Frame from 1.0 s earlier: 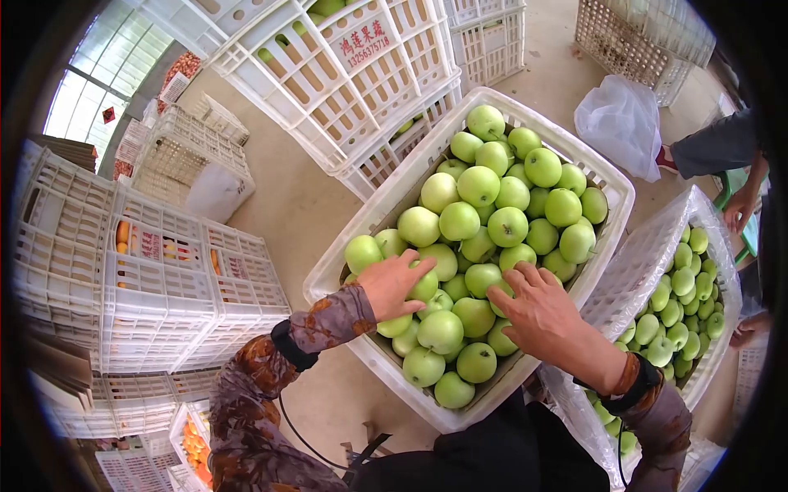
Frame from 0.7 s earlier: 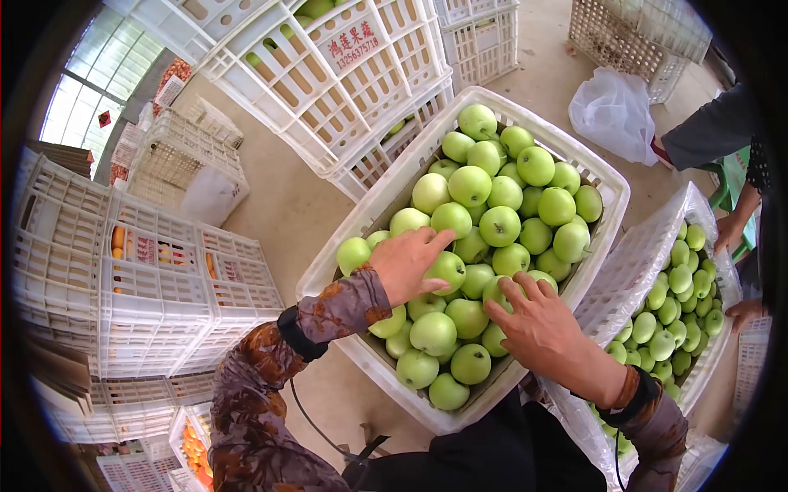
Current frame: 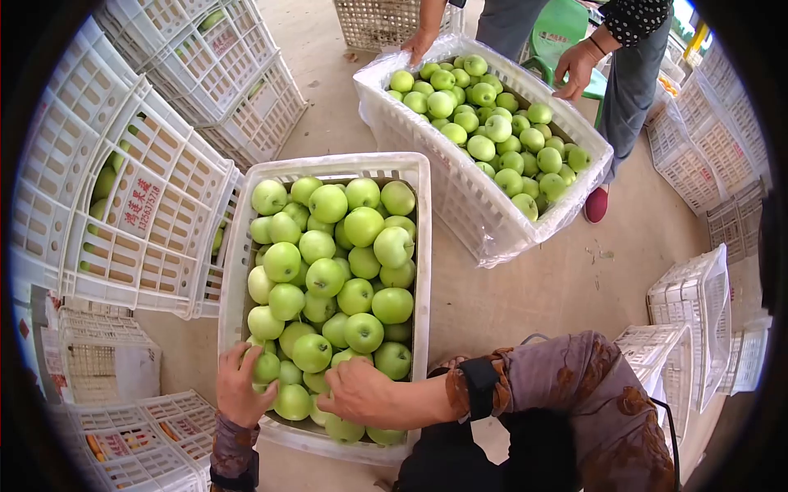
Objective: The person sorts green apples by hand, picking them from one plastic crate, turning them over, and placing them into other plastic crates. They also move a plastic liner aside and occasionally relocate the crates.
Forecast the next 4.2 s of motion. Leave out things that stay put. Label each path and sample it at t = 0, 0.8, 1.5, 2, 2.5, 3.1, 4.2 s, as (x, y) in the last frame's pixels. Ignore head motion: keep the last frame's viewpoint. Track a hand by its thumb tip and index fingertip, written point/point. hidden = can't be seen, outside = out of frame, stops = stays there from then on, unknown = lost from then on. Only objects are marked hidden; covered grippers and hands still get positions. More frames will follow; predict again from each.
green apple: (264, 367) (294, 402) (295, 404) (292, 403) (286, 406) (289, 404) (296, 397)
green apple: (350, 368) (376, 373) (376, 372) (375, 372) (378, 370) (376, 371) (348, 395)
left hand: (272, 386)/(258, 350) (304, 417)/(279, 392) (300, 416)/(281, 393) (307, 414)/(278, 389) (306, 416)/(272, 396) (308, 412)/(272, 391) (287, 381)/(251, 355)
right hand: (351, 403)/(339, 395) (403, 378)/(377, 352) (403, 387)/(372, 346) (398, 394)/(371, 346) (401, 394)/(363, 350) (386, 394)/(349, 372) (470, 387)/(448, 359)

